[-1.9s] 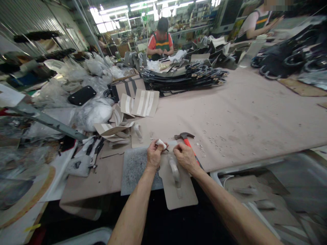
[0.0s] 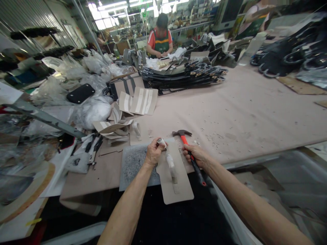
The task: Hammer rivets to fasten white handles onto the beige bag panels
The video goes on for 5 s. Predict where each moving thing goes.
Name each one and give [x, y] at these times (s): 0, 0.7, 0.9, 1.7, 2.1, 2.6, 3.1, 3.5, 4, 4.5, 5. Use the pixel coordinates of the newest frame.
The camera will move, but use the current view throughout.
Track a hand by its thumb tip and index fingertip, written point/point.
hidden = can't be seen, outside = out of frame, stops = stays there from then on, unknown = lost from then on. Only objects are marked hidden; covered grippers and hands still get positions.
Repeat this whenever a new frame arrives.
claw hammer with red and black handle: [188, 148] [187, 148] [188, 147] [184, 140] [201, 127] [190, 144] [194, 149] stops
metal rivet punch with white wrapping: [162, 143] [164, 145] [165, 147] [165, 145] [166, 146] [166, 145] [163, 144] [144, 134] [155, 140] [164, 143] [166, 144]
beige bag panel with white handle: [174, 175] [174, 175] [174, 175] [174, 175] [174, 175] [174, 175] [175, 176] [166, 168] [176, 172] stops
left hand: [166, 144]/[164, 141] [168, 147]/[168, 144] [169, 150]/[170, 145] [169, 149]/[170, 147] [169, 149]/[170, 147] [169, 149]/[169, 148] [169, 147]/[167, 145] [149, 134]/[146, 132] [162, 141]/[159, 138] [169, 144]/[167, 142] [170, 146]/[169, 143]
right hand: [184, 146]/[183, 149] [183, 146]/[183, 149] [185, 146]/[187, 150] [190, 147]/[194, 152] [197, 138]/[201, 144] [191, 149]/[192, 150] [173, 169]/[166, 169] [174, 159]/[170, 156] [168, 160]/[172, 156] [186, 156]/[189, 152] [195, 160]/[196, 159]

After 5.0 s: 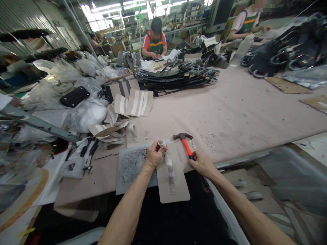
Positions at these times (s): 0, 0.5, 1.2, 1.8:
claw hammer with red and black handle: [189, 150] [183, 142] [191, 127] [186, 144]
right hand: [190, 160]/[191, 158] [188, 152]/[192, 156] [195, 145]/[199, 149] [188, 151]/[189, 149]

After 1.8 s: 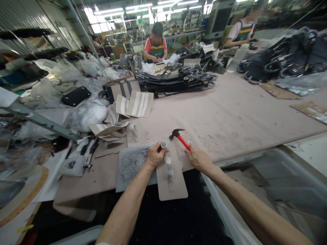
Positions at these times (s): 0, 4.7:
left hand: [168, 150]/[167, 148] [137, 152]/[144, 153]
right hand: [186, 150]/[187, 149] [125, 153]/[124, 152]

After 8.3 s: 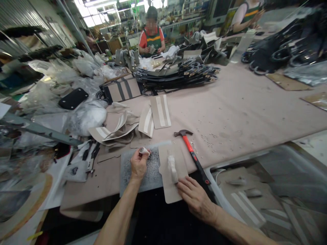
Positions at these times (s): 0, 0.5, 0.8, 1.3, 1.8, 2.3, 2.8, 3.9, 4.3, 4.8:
claw hammer with red and black handle: [192, 150] [192, 150] [192, 151] [192, 149] [185, 152] [185, 152] [190, 145] [193, 151] stops
metal rivet punch with white wrapping: [144, 151] [161, 147] [162, 147] [167, 150] [166, 151] [166, 151] [166, 149] [149, 143] [157, 146] [162, 150]
beige bag panel with white handle: [174, 172] [173, 174] [174, 176] [174, 176] [174, 176] [174, 176] [174, 176] [166, 170] [174, 178] [174, 179]
left hand: [148, 152]/[147, 150] [166, 149]/[164, 145] [167, 149]/[165, 145] [170, 153]/[170, 149] [169, 153]/[170, 152] [169, 154]/[169, 153] [169, 154]/[170, 152] [151, 142]/[150, 140] [161, 148]/[159, 144] [166, 152]/[165, 150]
right hand: [187, 198]/[177, 194] [184, 213]/[176, 199] [194, 168]/[194, 162] [190, 155]/[190, 155] [193, 159]/[198, 162] [193, 160]/[198, 164] [196, 155]/[200, 159] [176, 165]/[175, 163] [165, 170]/[170, 155] [165, 170]/[169, 172]

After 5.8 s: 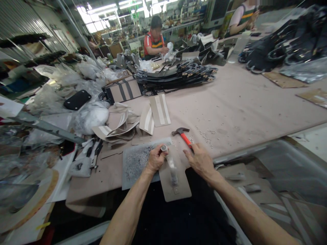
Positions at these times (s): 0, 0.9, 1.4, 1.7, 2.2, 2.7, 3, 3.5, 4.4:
claw hammer with red and black handle: [189, 144] [184, 145] [193, 128] [188, 147] [190, 142] stops
metal rivet punch with white wrapping: [165, 149] [165, 150] [165, 150] [164, 148] [164, 150] [153, 147] [153, 147] [154, 147] hidden
beige bag panel with white handle: [174, 174] [174, 174] [174, 174] [174, 174] [174, 178] [171, 173] [171, 170] [161, 151] [160, 140]
left hand: [168, 151]/[168, 149] [168, 153]/[169, 151] [167, 153]/[168, 152] [167, 153]/[168, 150] [167, 153]/[167, 152] [155, 146]/[157, 147] [156, 147]/[157, 147] [157, 148]/[157, 148] [159, 148]/[158, 147]
right hand: [185, 151]/[189, 147] [193, 153]/[198, 158] [199, 147]/[203, 151] [196, 156]/[200, 160] [173, 169]/[166, 165] [167, 172]/[162, 168] [174, 177]/[173, 177] [163, 160]/[170, 162] [165, 133]/[171, 137]

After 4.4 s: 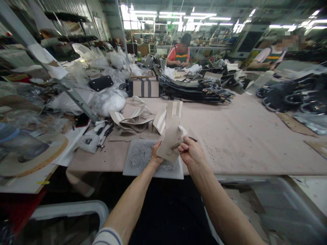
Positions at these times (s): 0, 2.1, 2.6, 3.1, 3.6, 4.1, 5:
metal rivet punch with white wrapping: hidden hidden hidden [165, 144] [166, 144] [160, 142] [171, 139]
beige bag panel with white handle: [174, 111] [174, 111] [174, 111] [174, 111] [175, 113] [184, 130] [178, 164]

